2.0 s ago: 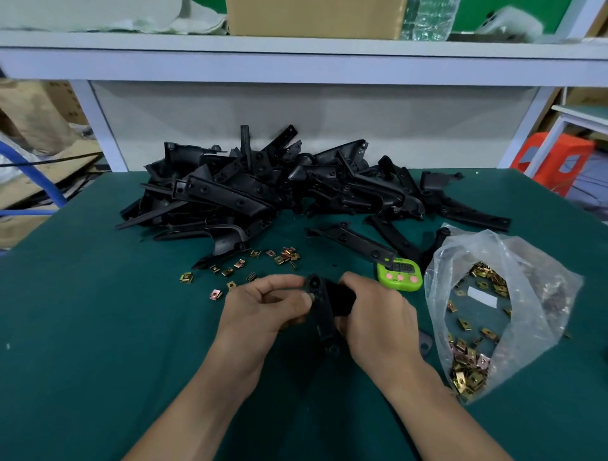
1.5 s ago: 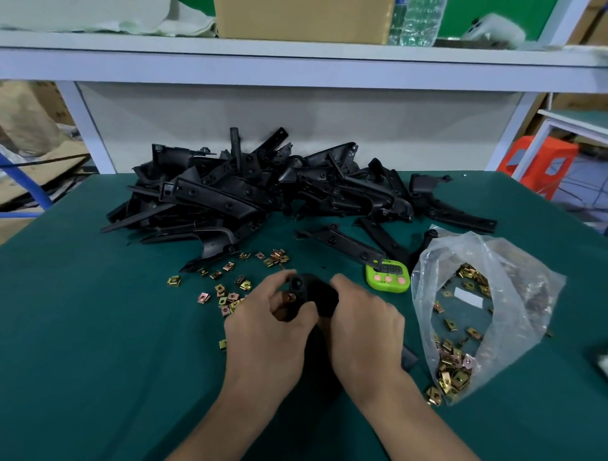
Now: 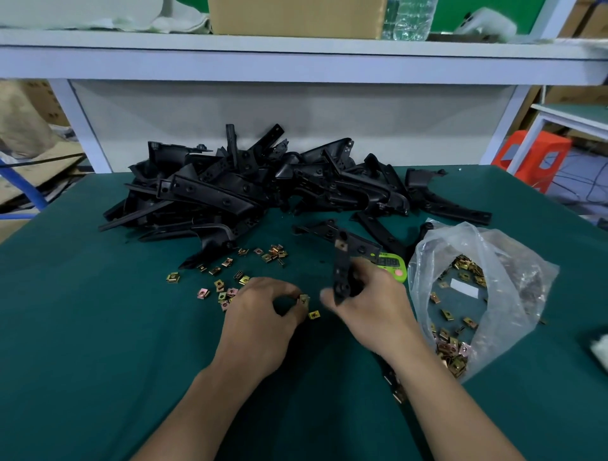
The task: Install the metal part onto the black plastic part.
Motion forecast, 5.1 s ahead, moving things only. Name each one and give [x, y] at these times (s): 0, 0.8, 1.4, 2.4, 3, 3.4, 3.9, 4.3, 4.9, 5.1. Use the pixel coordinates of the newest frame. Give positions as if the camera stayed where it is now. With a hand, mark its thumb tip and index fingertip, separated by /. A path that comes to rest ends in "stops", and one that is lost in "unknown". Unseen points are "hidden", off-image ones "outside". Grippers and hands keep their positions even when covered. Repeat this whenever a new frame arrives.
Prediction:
black angled plastic part: [348, 276] [348, 278] [330, 291] [332, 288] [331, 292] [334, 288] [333, 289] [330, 293] [329, 299] [323, 296]
brass metal clip: [341, 245] [341, 247] [320, 263] [319, 275] [317, 279] [322, 271] [320, 276] [318, 280] [312, 285] [305, 280]
brass metal clip: [304, 299] [296, 293] [299, 288] [313, 304] [317, 314] [316, 306] [318, 312] [317, 316] hidden hidden
left hand: [304, 302]/[302, 294] [300, 299]/[299, 298] [290, 290]/[299, 290] [309, 308]/[317, 307] [323, 315]/[324, 322] [314, 292]/[324, 311] [319, 299]/[316, 319] [317, 316]/[318, 318] [323, 316]/[325, 288] [311, 310]/[313, 288]
right hand: [327, 289]/[336, 285] [329, 298]/[343, 306] [335, 310]/[340, 308] [357, 297]/[348, 287] [355, 306]/[340, 281] [344, 301]/[340, 285] [350, 303]/[342, 287] [365, 303]/[349, 296] [345, 314]/[338, 295] [326, 306]/[326, 287]

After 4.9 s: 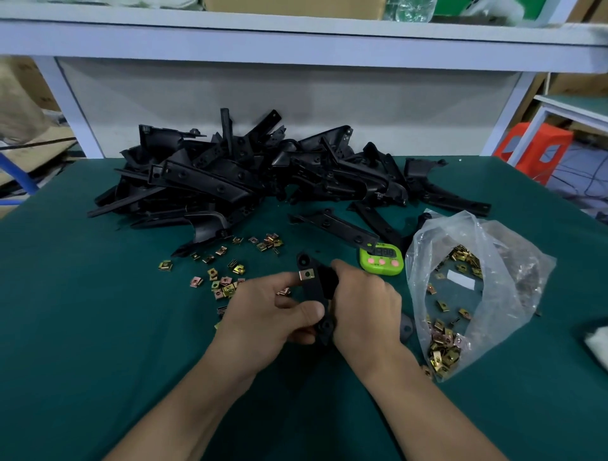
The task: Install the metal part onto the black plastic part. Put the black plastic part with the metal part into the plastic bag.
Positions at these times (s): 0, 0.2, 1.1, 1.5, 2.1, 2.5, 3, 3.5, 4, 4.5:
black angled plastic part: [323, 289] [317, 286] [320, 264] [317, 257] [505, 249] outside outside hidden hidden hidden
black angled plastic part: [381, 226] [381, 226] [381, 226] [381, 226] [381, 226] [381, 226] [381, 226] [381, 226] [381, 226] [362, 212]
brass metal clip: [307, 275] [299, 270] [292, 256] [282, 243] [471, 169] outside hidden hidden hidden hidden
brass metal clip: hidden hidden [288, 286] [275, 272] hidden hidden hidden hidden hidden hidden
left hand: [317, 306]/[320, 278] [305, 299]/[307, 278] [308, 282]/[286, 321] [291, 271]/[280, 295] [447, 186]/[464, 217] outside outside outside [344, 214]/[359, 216] [283, 252]/[285, 240]
right hand: [339, 304]/[333, 285] [321, 296]/[321, 277] [322, 278]/[326, 259] [322, 290]/[323, 289] [512, 300]/[485, 266] outside outside outside [475, 202]/[455, 188] [376, 223]/[375, 224]

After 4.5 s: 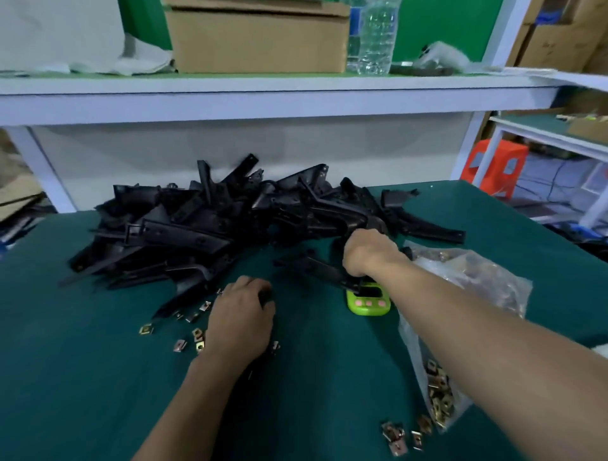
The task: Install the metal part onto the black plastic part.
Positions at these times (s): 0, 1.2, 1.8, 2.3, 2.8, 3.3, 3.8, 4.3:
black angled plastic part: [344, 251] [318, 351] [330, 352] [314, 339] [315, 334] [317, 330] [311, 335] [312, 332]
brass metal clip: hidden hidden hidden [248, 320] [248, 320] [253, 321] [270, 326] [282, 322]
left hand: [270, 300]/[270, 287] [248, 345]/[265, 330] [268, 347]/[271, 337] [236, 332]/[247, 316] [245, 331]/[254, 326] [241, 329]/[253, 328] [279, 331]/[273, 320] [281, 327]/[280, 317]
right hand: [359, 261]/[359, 261] [370, 371]/[303, 343] [337, 335]/[327, 326] [312, 357]/[324, 340] [320, 344]/[317, 320] [325, 344]/[317, 318] [315, 349]/[311, 319] [311, 348]/[306, 315]

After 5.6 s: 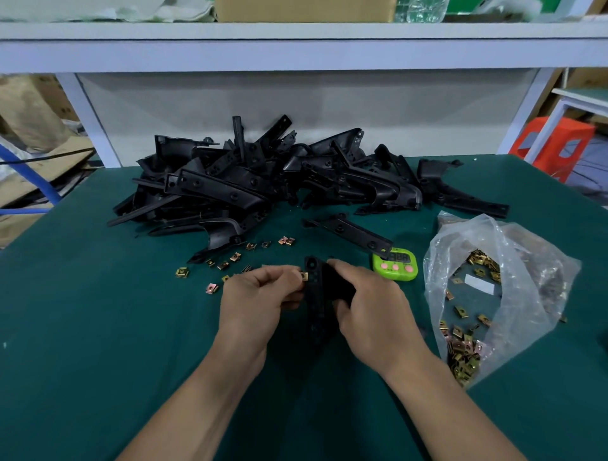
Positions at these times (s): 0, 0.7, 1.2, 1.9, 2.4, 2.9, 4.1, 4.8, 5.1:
black angled plastic part: [326, 290] [323, 290] [328, 282] [324, 299] [336, 291] [336, 291] [305, 299] [321, 286] [321, 286]
black plastic part with holes: [352, 233] [352, 233] [352, 233] [352, 233] [310, 231] [287, 237] stops
green digital timer: [395, 264] [395, 264] [395, 264] [395, 264] [395, 264] [390, 260] [358, 261] stops
brass metal clip: [304, 277] [312, 277] [303, 276] [301, 281] [299, 280] [299, 280] [291, 285] [316, 264] [312, 265]
brass metal clip: hidden hidden hidden hidden hidden hidden [279, 283] [293, 283] [305, 288]
left hand: [297, 273]/[303, 272] [306, 275]/[309, 275] [315, 275]/[308, 304] [286, 307]/[284, 300] [285, 310]/[289, 304] [275, 304]/[295, 289] [265, 294]/[283, 276] [289, 293]/[302, 274] [291, 294]/[318, 276]
right hand: [341, 298]/[326, 260] [339, 302]/[326, 258] [337, 298]/[326, 255] [317, 306]/[316, 283] [318, 254]/[322, 223] [382, 280]/[397, 225] [327, 303]/[315, 275] [312, 293]/[321, 285] [315, 295]/[317, 287]

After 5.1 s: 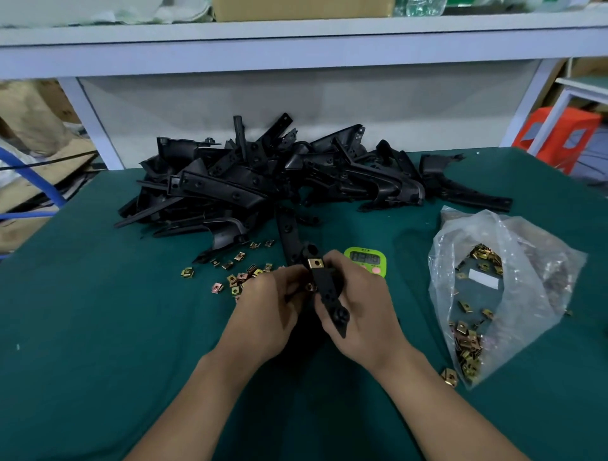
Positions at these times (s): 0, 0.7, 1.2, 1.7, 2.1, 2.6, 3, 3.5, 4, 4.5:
black angled plastic part: [326, 285] [329, 277] [359, 258] [351, 279] [353, 280] [353, 279] [353, 279] [341, 292] [335, 285] [330, 261]
brass metal clip: [316, 263] [327, 251] [365, 230] [342, 260] [341, 263] [343, 264] [343, 263] [326, 283] [322, 276] [313, 249]
brass metal clip: [310, 286] [312, 284] [295, 276] [311, 275] [328, 284] [336, 296] [331, 293] [329, 316] [336, 306] hidden
left hand: [296, 292]/[322, 274] [299, 289]/[318, 259] [286, 284]/[298, 257] [309, 281]/[317, 264] [316, 277]/[331, 295] [329, 302]/[335, 294] [329, 302]/[325, 293] [329, 330]/[319, 310] [332, 316]/[298, 302] [310, 273]/[308, 274]
right hand: [320, 293]/[321, 285] [322, 284]/[319, 276] [339, 284]/[346, 272] [354, 284]/[347, 262] [352, 288]/[345, 258] [354, 288]/[346, 250] [360, 286]/[348, 249] [365, 287]/[352, 277] [361, 292]/[349, 279] [335, 286]/[339, 253]

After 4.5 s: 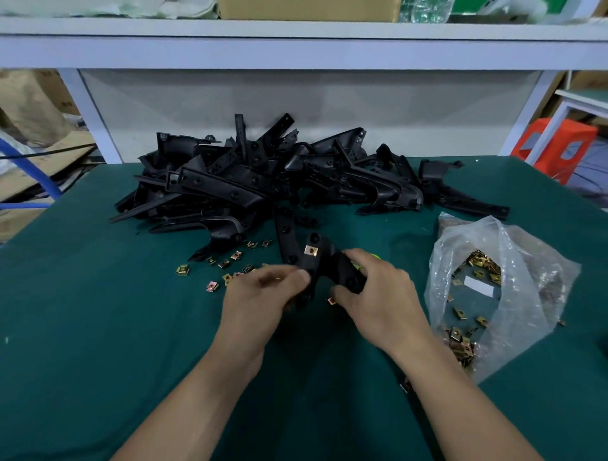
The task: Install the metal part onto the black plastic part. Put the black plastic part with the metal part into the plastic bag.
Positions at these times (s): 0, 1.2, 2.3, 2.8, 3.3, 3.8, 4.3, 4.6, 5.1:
black angled plastic part: [328, 264] [312, 264] outside hidden hidden hidden hidden hidden hidden
black curved plastic part: [381, 183] [381, 183] [381, 183] [381, 183] [381, 183] [381, 183] [381, 183] [388, 197] [374, 164]
brass metal clip: [311, 251] [285, 251] outside hidden hidden hidden hidden hidden hidden
left hand: [306, 275]/[305, 276] [294, 267]/[302, 259] outside outside outside [292, 242]/[303, 240] [287, 271]/[294, 249] [277, 274]/[293, 250] [279, 266]/[285, 257]
right hand: [331, 289]/[336, 256] [312, 294]/[316, 270] outside outside outside [389, 202]/[378, 183] [338, 207]/[347, 164] [342, 203]/[338, 179] [386, 177]/[379, 156]

